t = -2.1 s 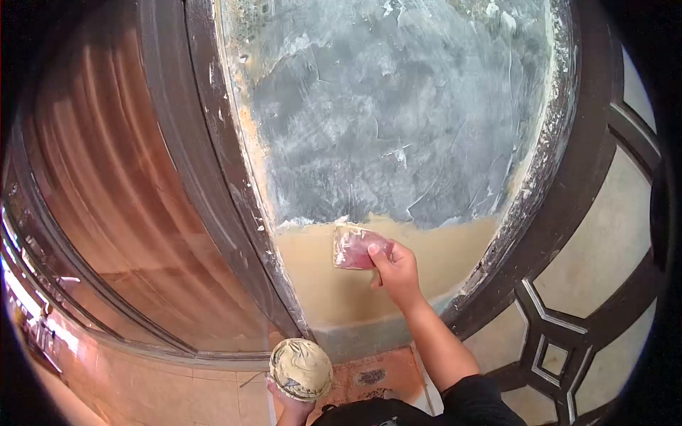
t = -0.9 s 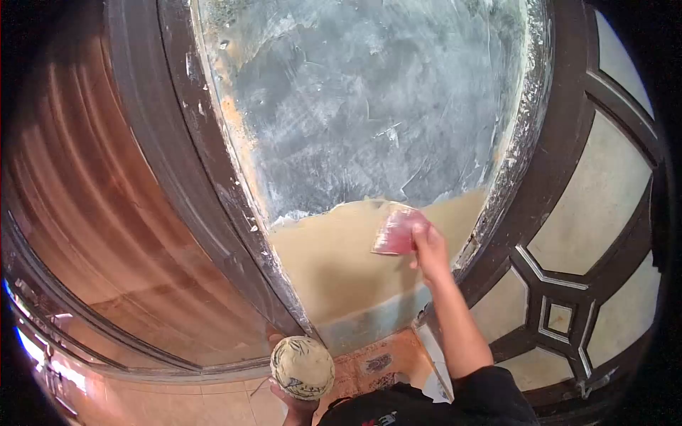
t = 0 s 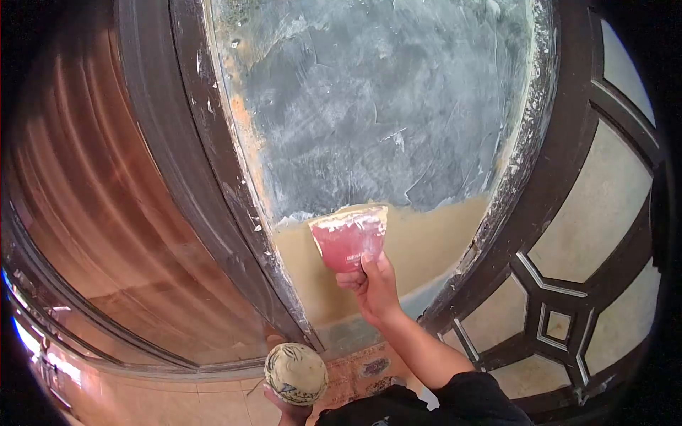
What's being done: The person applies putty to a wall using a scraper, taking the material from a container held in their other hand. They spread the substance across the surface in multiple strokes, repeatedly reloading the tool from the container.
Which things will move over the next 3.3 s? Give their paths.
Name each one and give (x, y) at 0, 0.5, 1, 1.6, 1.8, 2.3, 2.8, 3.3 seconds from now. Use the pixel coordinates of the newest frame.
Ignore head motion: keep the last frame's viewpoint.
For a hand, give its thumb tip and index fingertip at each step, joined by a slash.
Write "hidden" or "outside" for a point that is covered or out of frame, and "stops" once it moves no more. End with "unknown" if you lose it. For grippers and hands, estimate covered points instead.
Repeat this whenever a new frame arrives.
red plastic putty scraper: (350, 239) (351, 296) (332, 298) (309, 294) (308, 253) (328, 248) (373, 240) (410, 232)
left hand: (259, 384)/(286, 356) (260, 386)/(284, 360) (259, 389)/(283, 362) (253, 395)/(274, 368) (256, 390)/(279, 364) (256, 391)/(280, 365) (256, 392)/(279, 365) (263, 388)/(287, 361)
right hand: (365, 254)/(354, 246) (365, 298)/(359, 296) (345, 301)/(339, 300) (328, 293)/(328, 289) (329, 255)/(334, 246) (347, 249)/(352, 237) (384, 240)/(390, 229) (417, 233)/(425, 223)

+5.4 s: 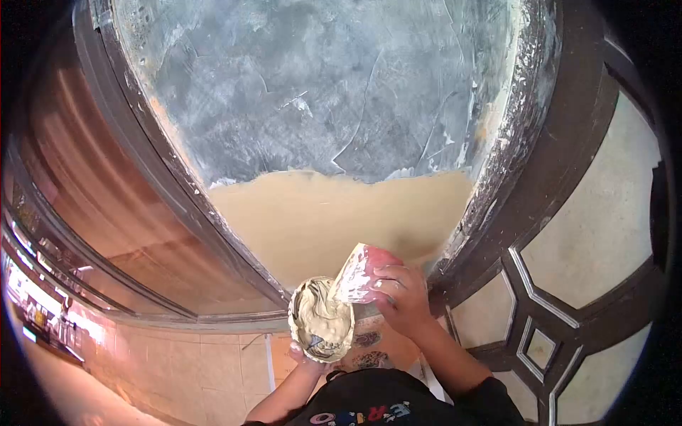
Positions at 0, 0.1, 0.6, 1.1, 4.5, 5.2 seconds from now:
red plastic putty scraper: (364, 274) (364, 275) (365, 283) (386, 241) (368, 243) (433, 219)
right hand: (379, 295)/(378, 287) (379, 295)/(378, 287) (377, 305)/(375, 296) (397, 243)/(402, 232) (383, 242)/(378, 241) (445, 222)/(440, 222)

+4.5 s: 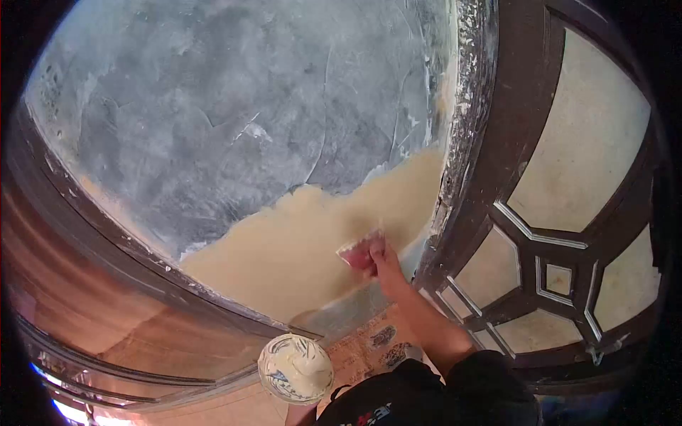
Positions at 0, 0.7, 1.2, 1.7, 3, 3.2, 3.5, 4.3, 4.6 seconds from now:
red plastic putty scraper: (360, 251) (414, 204) (416, 260) (404, 248) (356, 293) (364, 281) (382, 261) (351, 209) (354, 205)
round putty container: hidden hidden (397, 312) (392, 309) (366, 333) (362, 337) (350, 351) (306, 363) (299, 363)
right hand: (375, 245)/(368, 246) (426, 202)/(421, 204) (427, 259)/(425, 254) (423, 267)/(420, 259) (372, 294)/(369, 286) (375, 278)/(371, 272) (394, 251)/(393, 248) (360, 197)/(372, 190) (356, 200)/(366, 191)

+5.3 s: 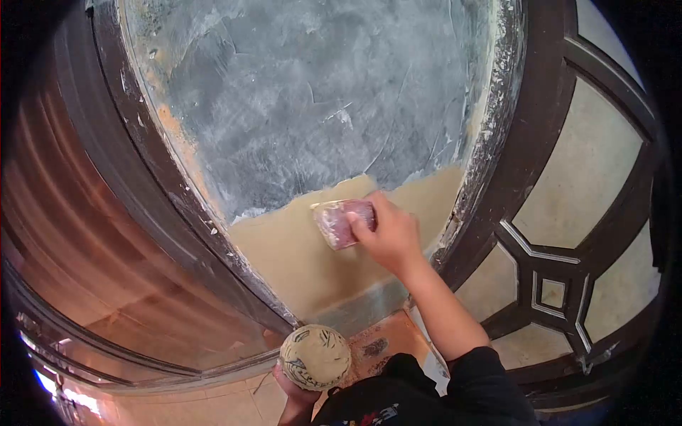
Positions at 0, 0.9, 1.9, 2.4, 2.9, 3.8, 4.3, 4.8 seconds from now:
red plastic putty scraper: (342, 223) (410, 227) (333, 202) (344, 279) (354, 311) (386, 227) (414, 253) (409, 263)
round putty container: (315, 358) (300, 364) (302, 360) (286, 367) (295, 369) (336, 348) (353, 330) (364, 324)
left hand: (276, 360)/(302, 339) (266, 372)/(289, 349) (269, 365)/(290, 345) (253, 377)/(272, 356) (261, 378)/(280, 357) (302, 357)/(320, 332) (317, 343)/(333, 318) (335, 348)/(342, 323)
right hand: (362, 214)/(375, 203) (418, 231)/(420, 224) (344, 209)/(349, 199) (357, 281)/(363, 276) (360, 310)/(363, 305) (392, 223)/(399, 218) (428, 252)/(430, 252) (421, 263)/(423, 254)

